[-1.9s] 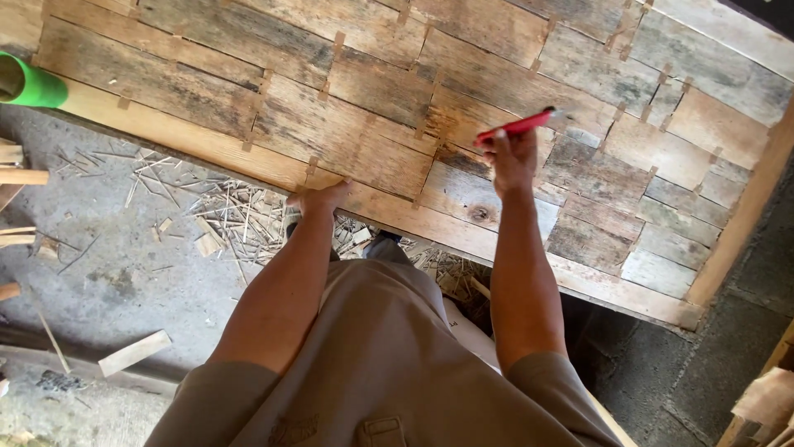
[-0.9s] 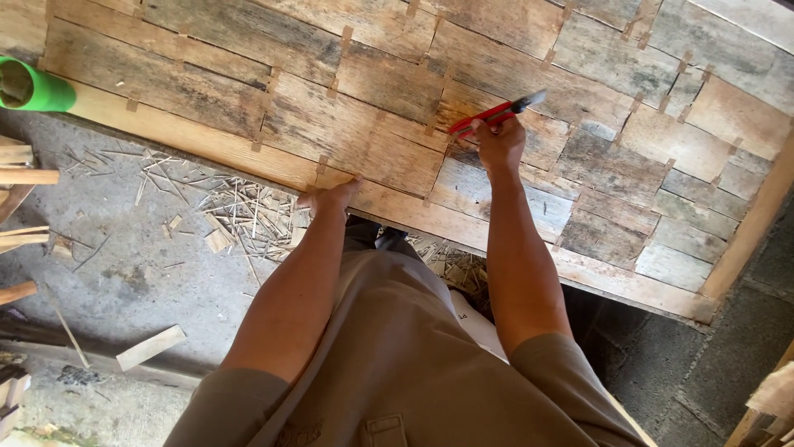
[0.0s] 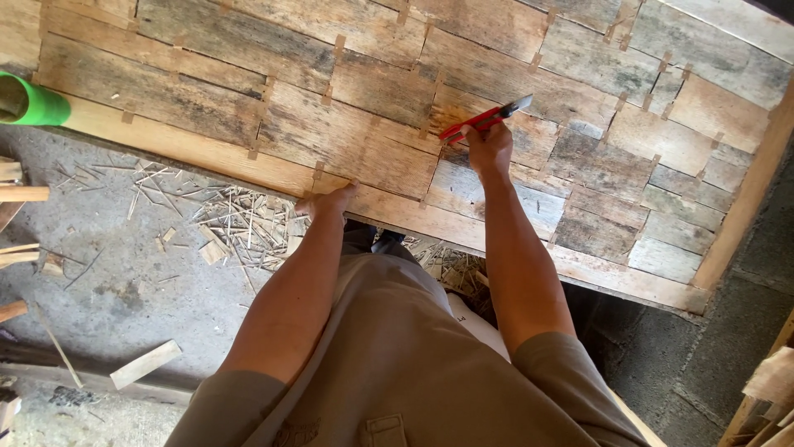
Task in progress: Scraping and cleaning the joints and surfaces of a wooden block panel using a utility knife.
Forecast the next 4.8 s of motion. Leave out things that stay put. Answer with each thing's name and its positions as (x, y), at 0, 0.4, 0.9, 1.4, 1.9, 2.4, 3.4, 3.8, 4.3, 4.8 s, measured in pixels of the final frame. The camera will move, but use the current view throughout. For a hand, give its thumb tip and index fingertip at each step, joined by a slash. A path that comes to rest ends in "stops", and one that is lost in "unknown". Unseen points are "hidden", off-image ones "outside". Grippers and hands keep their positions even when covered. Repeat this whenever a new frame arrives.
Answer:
red utility knife: (485, 120) (483, 130) (463, 108) (474, 82) (490, 57) (489, 52) (456, 43) (458, 57) (492, 121) (458, 194)
left hand: (357, 182)/(295, 207) (355, 182)/(295, 209) (356, 183)/(300, 208) (359, 185)/(301, 205) (360, 179)/(298, 205) (359, 178)/(307, 204) (358, 180)/(310, 206) (355, 179)/(301, 210) (346, 177)/(291, 210) (337, 178)/(285, 196)
right hand: (470, 125)/(479, 126) (467, 136)/(474, 135) (450, 111)/(460, 111) (457, 87)/(465, 87) (465, 58)/(476, 60) (464, 54)/(473, 55) (439, 46)/(450, 48) (434, 62)/(445, 64) (470, 121)/(480, 123) (435, 193)/(443, 197)

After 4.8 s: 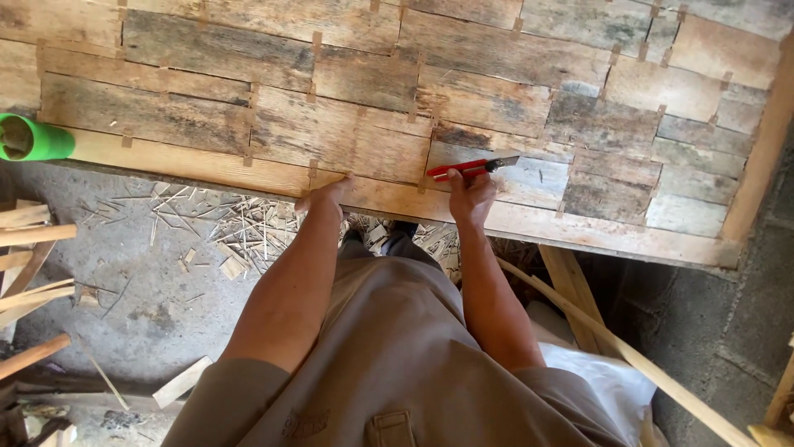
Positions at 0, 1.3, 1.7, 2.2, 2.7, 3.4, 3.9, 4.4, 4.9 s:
red utility knife: (471, 168) (450, 190) (502, 206) (463, 207) (552, 229) (605, 205) (595, 201) (571, 235) (554, 288)
left hand: (351, 173)/(305, 200) (339, 176)/(296, 199) (309, 264)/(292, 237) (299, 261)/(288, 244) (380, 256)/(377, 225) (425, 255)/(435, 205) (426, 255)/(435, 206) (455, 237)/(447, 198) (494, 148)/(522, 141)
right hand: (448, 170)/(456, 173) (436, 187)/(441, 189) (482, 192)/(490, 195) (448, 203)/(454, 209) (533, 219)/(541, 219) (580, 200)/(587, 201) (576, 197)/(583, 198) (557, 233)/(560, 235) (538, 280)/(542, 283)

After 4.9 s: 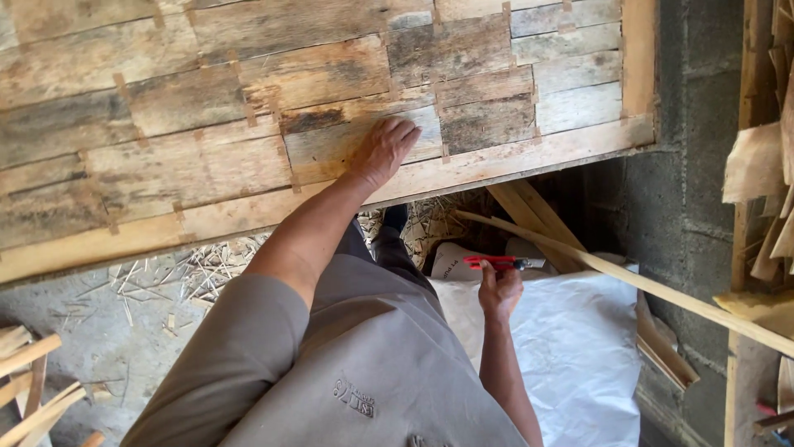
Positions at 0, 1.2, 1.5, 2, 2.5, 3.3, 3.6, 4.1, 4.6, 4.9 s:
red utility knife: (501, 263) (467, 284) (465, 286) (462, 287) (460, 285) (459, 294) (457, 292) (462, 293) stops
left hand: (392, 142)/(416, 125) (374, 198)/(414, 169) (442, 117)/(438, 52) (420, 167)/(421, 113) (464, 162)/(469, 94) (461, 214)/(485, 173) (436, 227)/(475, 201) (435, 117)/(441, 47) (458, 120)/(454, 59) (407, 18)/(416, 5)
right hand: (483, 260)/(490, 261) (453, 280)/(460, 284) (453, 282)/(459, 284) (450, 284)/(456, 288) (448, 281)/(453, 285) (446, 290)/(452, 294) stops

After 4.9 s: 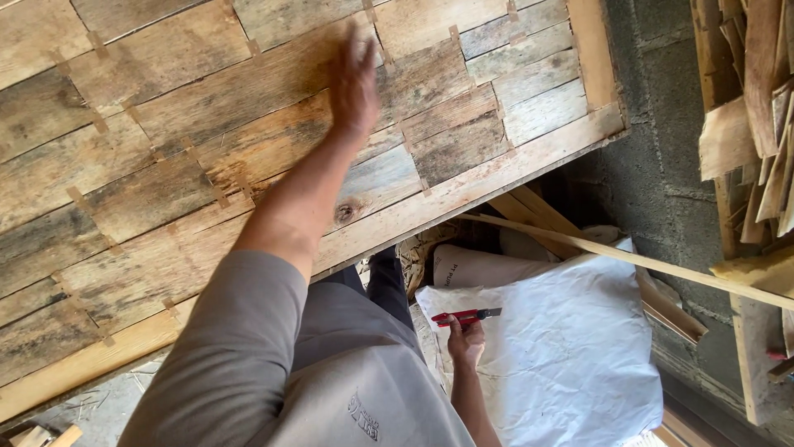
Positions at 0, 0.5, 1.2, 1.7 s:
left hand: (371, 62)/(379, 48) (341, 34)/(351, 38) (443, 113)/(409, 48) (461, 279)/(491, 241)

